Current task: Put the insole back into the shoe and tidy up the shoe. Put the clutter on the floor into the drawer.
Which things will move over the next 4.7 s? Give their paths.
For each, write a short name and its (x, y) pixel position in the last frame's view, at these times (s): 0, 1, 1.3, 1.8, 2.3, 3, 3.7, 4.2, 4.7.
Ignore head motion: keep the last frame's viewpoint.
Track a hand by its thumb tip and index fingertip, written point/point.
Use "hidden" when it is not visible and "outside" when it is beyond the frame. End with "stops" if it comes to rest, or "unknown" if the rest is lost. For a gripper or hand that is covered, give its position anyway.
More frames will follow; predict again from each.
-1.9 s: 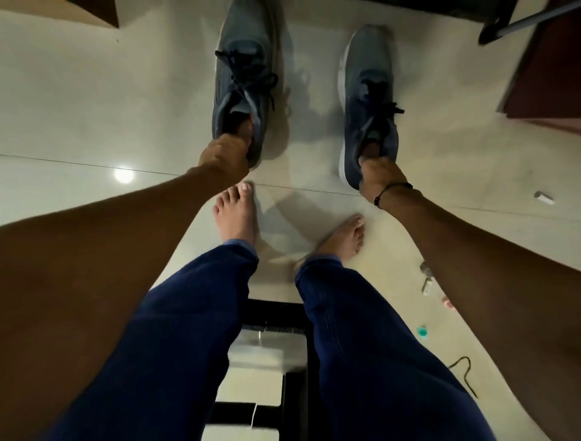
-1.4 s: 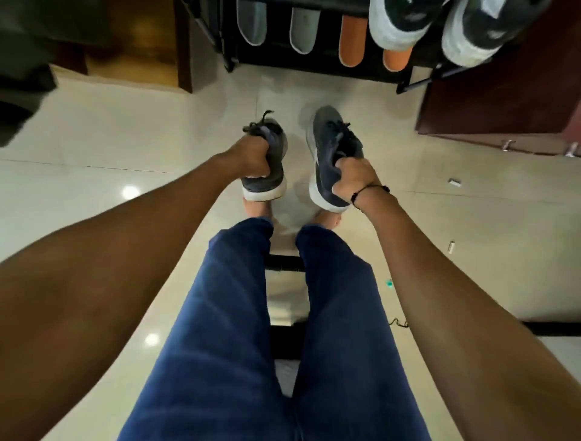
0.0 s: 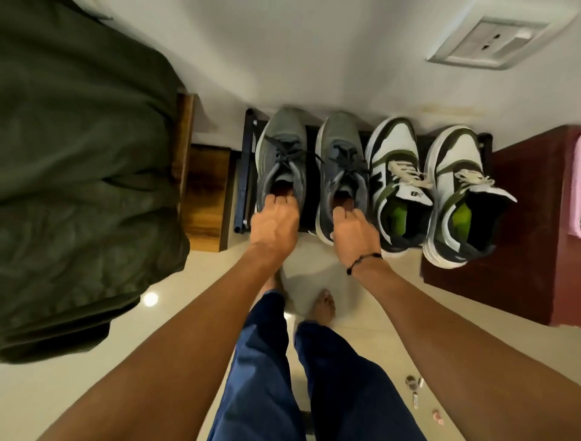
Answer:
maroon drawer: outside outside outside outside outside outside outside (563, 328) (565, 352)
left hand: (286, 220)/(287, 202) (303, 281)/(299, 240) (379, 325)/(389, 278) (566, 440)/outside outside outside outside unknown
right hand: (340, 235)/(341, 225) (362, 266)/(362, 242) (446, 327)/(457, 300) outside outside outside (571, 325)/(562, 318) (575, 348)/(562, 343) (568, 392)/(560, 379)

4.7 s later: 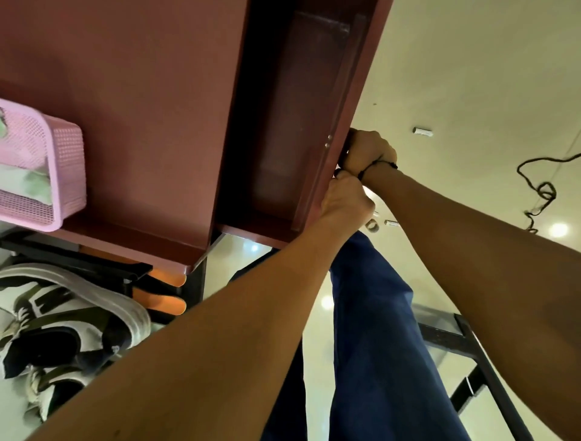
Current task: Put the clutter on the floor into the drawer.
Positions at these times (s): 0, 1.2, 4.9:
maroon drawer: (304, 118) (224, 136) (224, 136)
left hand: (361, 192)/(360, 196) (342, 163)/(330, 155) (261, 192)/(265, 188)
right hand: (346, 151)/(337, 140) (422, 172)/(425, 157) (279, 186)/(272, 184)

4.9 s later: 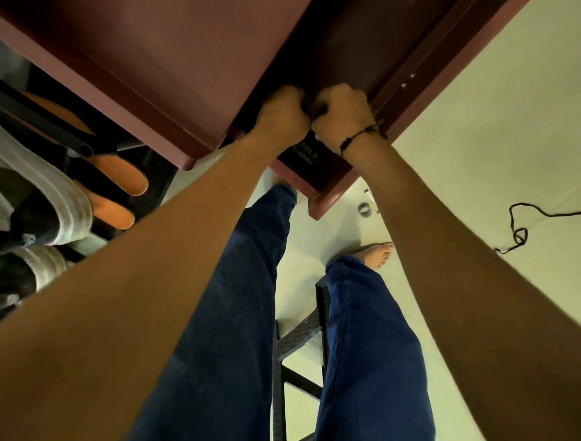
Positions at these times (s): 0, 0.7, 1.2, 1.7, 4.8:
left hand: (300, 114)/(303, 113) (395, 260)/(402, 261) (374, 200)/(378, 195) (372, 194)/(374, 190) (293, 116)/(295, 115)
right hand: (326, 115)/(314, 110) (409, 276)/(406, 264) (392, 236)/(393, 218) (385, 211)/(386, 205) (326, 128)/(323, 117)

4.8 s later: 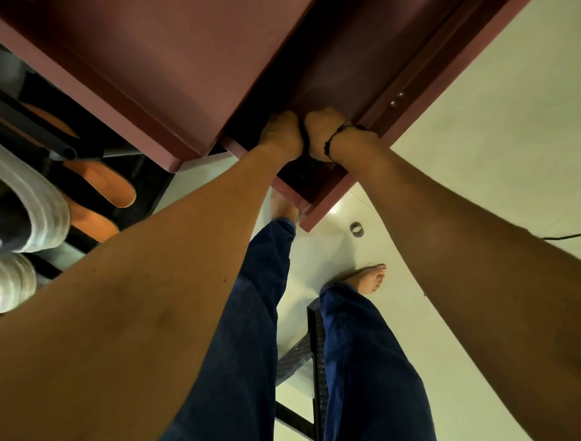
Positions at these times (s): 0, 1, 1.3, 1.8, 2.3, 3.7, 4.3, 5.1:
small tape roll: (357, 229) (357, 229) (357, 229) (362, 229) (367, 229) (326, 123) hidden hidden
small pink cap: (409, 227) (409, 227) (409, 227) (409, 227) hidden (337, 103) (339, 116) (338, 127)
left hand: (287, 130)/(288, 129) (399, 279)/(408, 278) (375, 303)/(380, 300) (379, 248)/(376, 230) (363, 234)/(368, 226) (324, 138)/(316, 98) (326, 139)/(311, 101) (322, 146)/(316, 125)
right hand: (319, 142)/(316, 132) (422, 303)/(413, 282) (427, 310)/(419, 297) (416, 256)/(421, 237) (398, 232)/(396, 222) (336, 97)/(329, 101) (339, 119)/(332, 106) (335, 129)/(328, 111)

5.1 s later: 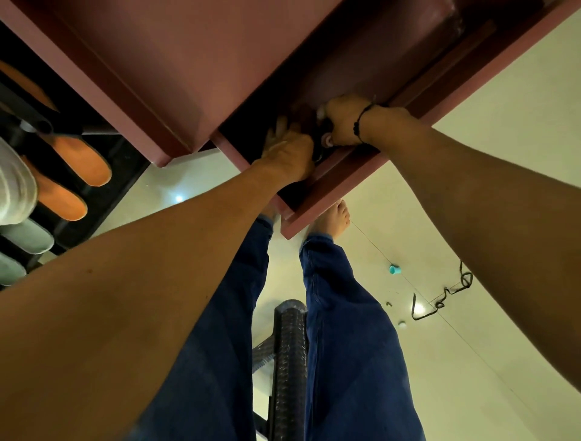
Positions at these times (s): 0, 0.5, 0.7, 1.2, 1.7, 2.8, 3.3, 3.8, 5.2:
small teal container: (395, 269) (395, 269) (395, 269) (395, 269) (395, 269) (407, 282) (458, 318) (475, 329) (325, 113)
small white lid: (402, 325) (402, 325) (402, 325) (402, 325) (402, 325) (406, 313) (465, 328) (470, 329) (325, 112)
left hand: (310, 155)/(307, 134) (354, 136)/(370, 119) (429, 213)/(442, 200) (438, 304)/(439, 300) (435, 316)/(424, 311) (405, 283)/(407, 278) (455, 318)/(457, 316) (466, 322)/(472, 322) (338, 118)/(322, 117)
right hand: (325, 141)/(321, 122) (413, 162)/(386, 140) (438, 238)/(422, 213) (443, 337)/(438, 316) (412, 347)/(409, 338) (407, 311)/(407, 309) (461, 325)/(464, 335) (470, 327)/(476, 333) (314, 118)/(324, 125)

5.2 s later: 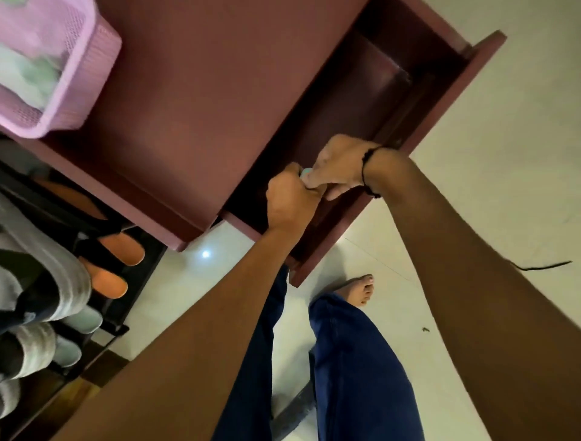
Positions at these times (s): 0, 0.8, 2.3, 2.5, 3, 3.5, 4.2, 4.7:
left hand: (319, 176)/(306, 177) (302, 171)/(298, 169) (486, 282)/(494, 282) (492, 344)/(494, 343) (437, 347)/(434, 347) (421, 312)/(416, 312) (426, 260)/(429, 254) (297, 211)/(310, 204)
right hand: (296, 183)/(308, 185) (310, 155)/(308, 150) (463, 323)/(463, 303) (479, 372)/(474, 354) (440, 349)/(439, 346) (427, 324)/(428, 322) (454, 254)/(461, 254) (334, 166)/(327, 161)

